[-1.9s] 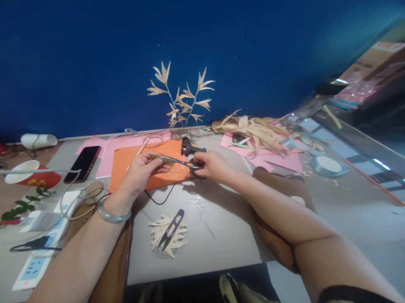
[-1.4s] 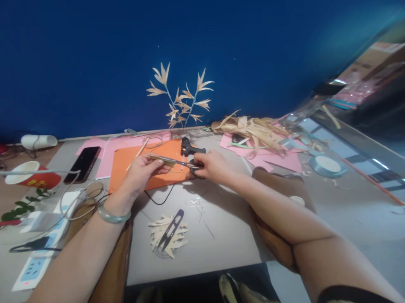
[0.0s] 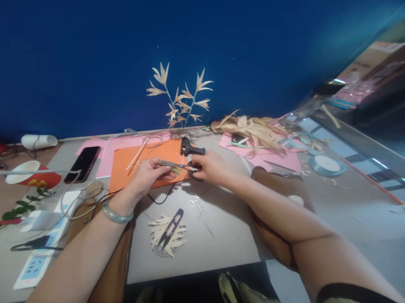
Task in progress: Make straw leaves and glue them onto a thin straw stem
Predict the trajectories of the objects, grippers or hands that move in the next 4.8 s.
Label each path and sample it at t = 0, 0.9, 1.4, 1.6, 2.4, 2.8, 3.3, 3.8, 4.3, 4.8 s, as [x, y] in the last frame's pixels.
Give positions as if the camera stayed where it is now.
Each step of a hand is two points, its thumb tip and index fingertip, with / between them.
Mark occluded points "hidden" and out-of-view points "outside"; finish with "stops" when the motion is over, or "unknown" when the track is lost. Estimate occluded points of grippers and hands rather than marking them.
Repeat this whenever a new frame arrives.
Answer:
small flat straw strip: [175, 171] [178, 176] [178, 176] [178, 176] [164, 161] [164, 161] [164, 160] [166, 162] [169, 164] [172, 167]
left hand: [174, 167]/[172, 166] [178, 172]/[177, 170] [179, 172]/[178, 170] [178, 172]/[178, 171] [165, 160]/[161, 157] [165, 159]/[161, 157] [166, 160]/[162, 158] [166, 160]/[161, 157] [167, 162]/[164, 160] [169, 164]/[166, 162]
right hand: [192, 171]/[195, 169] [192, 173]/[195, 172] [191, 174]/[194, 174] [189, 174]/[193, 174] [186, 175]/[198, 166] [186, 176]/[199, 167] [185, 177]/[199, 167] [189, 173]/[200, 168] stops

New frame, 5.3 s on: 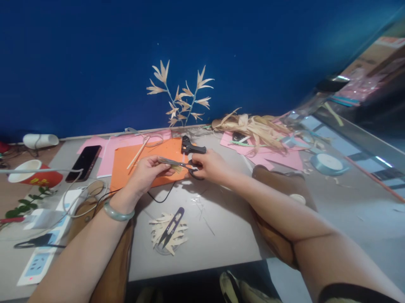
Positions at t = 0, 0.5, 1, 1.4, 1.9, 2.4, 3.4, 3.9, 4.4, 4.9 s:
small flat straw strip: [175, 168] [177, 170] [178, 173] [179, 175] [179, 175] [166, 160] [166, 159] [167, 159] [169, 162] [173, 166]
left hand: [173, 165]/[171, 162] [176, 167]/[173, 165] [177, 168]/[175, 167] [178, 170]/[176, 168] [178, 170]/[177, 170] [164, 157]/[160, 156] [165, 157]/[160, 156] [165, 157]/[161, 156] [166, 161]/[163, 159] [169, 163]/[165, 162]

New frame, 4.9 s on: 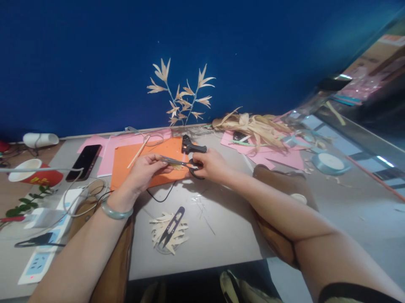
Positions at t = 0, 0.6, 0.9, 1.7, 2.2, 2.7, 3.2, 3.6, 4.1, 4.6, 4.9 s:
small flat straw strip: [174, 166] [176, 168] [178, 169] [180, 173] [180, 173] [168, 160] [166, 156] [167, 157] [167, 157] [168, 158] [170, 161]
left hand: [169, 162]/[166, 161] [172, 165]/[167, 163] [172, 166]/[170, 164] [178, 169]/[175, 167] [178, 170]/[175, 167] [165, 158]/[160, 158] [164, 153]/[157, 153] [165, 155]/[158, 154] [165, 155]/[158, 155] [165, 156]/[159, 155] [167, 159]/[162, 157]

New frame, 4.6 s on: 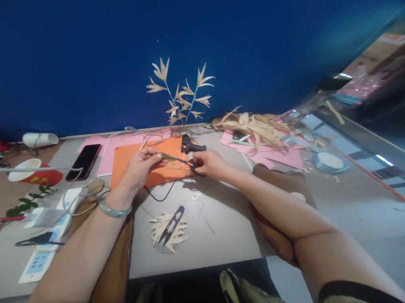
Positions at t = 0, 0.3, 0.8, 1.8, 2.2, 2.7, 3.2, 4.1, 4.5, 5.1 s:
small flat straw strip: [167, 157] [170, 160] [174, 164] [177, 169] [178, 170] [179, 173] [179, 173] [166, 156] stops
left hand: [164, 155]/[158, 154] [166, 158]/[162, 157] [168, 162]/[162, 159] [172, 166]/[167, 165] [175, 167]/[170, 165] [176, 170]/[171, 168] [177, 170]/[171, 168] [165, 155]/[157, 154] stops
right hand: [187, 173]/[201, 165] [186, 173]/[201, 166] [187, 172]/[198, 166] [191, 171]/[197, 168] [189, 172]/[197, 170] [189, 174]/[195, 170] [190, 173]/[195, 171] [185, 175]/[199, 165] stops

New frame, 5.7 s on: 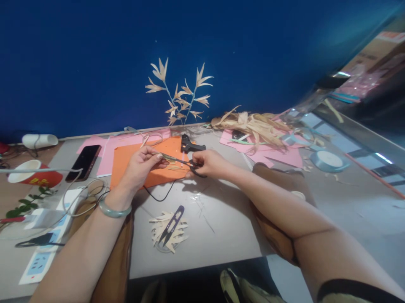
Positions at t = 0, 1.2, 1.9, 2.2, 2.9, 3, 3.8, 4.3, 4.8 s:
small flat straw strip: [168, 157] [171, 163] [174, 166] [175, 167] [177, 169] [178, 169] [167, 159] stops
left hand: [164, 154]/[157, 154] [166, 159]/[161, 158] [169, 162]/[165, 162] [171, 163]/[167, 163] [174, 165]/[171, 164] [173, 165]/[171, 164] [164, 156]/[161, 157] stops

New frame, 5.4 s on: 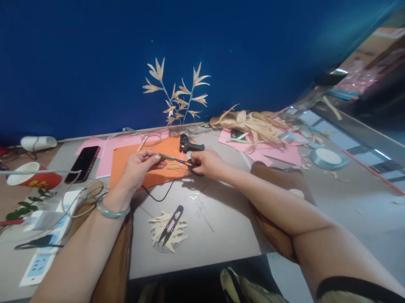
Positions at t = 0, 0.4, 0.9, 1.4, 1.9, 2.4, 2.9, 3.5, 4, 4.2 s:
black-handled scissors: [182, 162] [182, 162] [182, 164] [182, 163] [182, 165] [182, 166] [182, 166] [188, 156] [183, 157] [184, 155]
small flat straw strip: [166, 158] [170, 162] [174, 165] [175, 166] [176, 167] [176, 168] [175, 169] [178, 170] [177, 173] [176, 168]
left hand: [162, 156]/[159, 156] [165, 159]/[162, 159] [168, 163]/[164, 163] [168, 162]/[165, 163] [170, 163]/[165, 164] [170, 164]/[166, 165] [170, 165]/[168, 166] [175, 165]/[170, 166] stops
right hand: [185, 172]/[198, 165] [185, 172]/[198, 167] [187, 172]/[194, 167] [188, 170]/[195, 168] [189, 171]/[194, 168] [191, 170]/[193, 169] [188, 173]/[193, 170] [178, 171]/[185, 163] [174, 175]/[183, 165] [175, 173]/[183, 163]

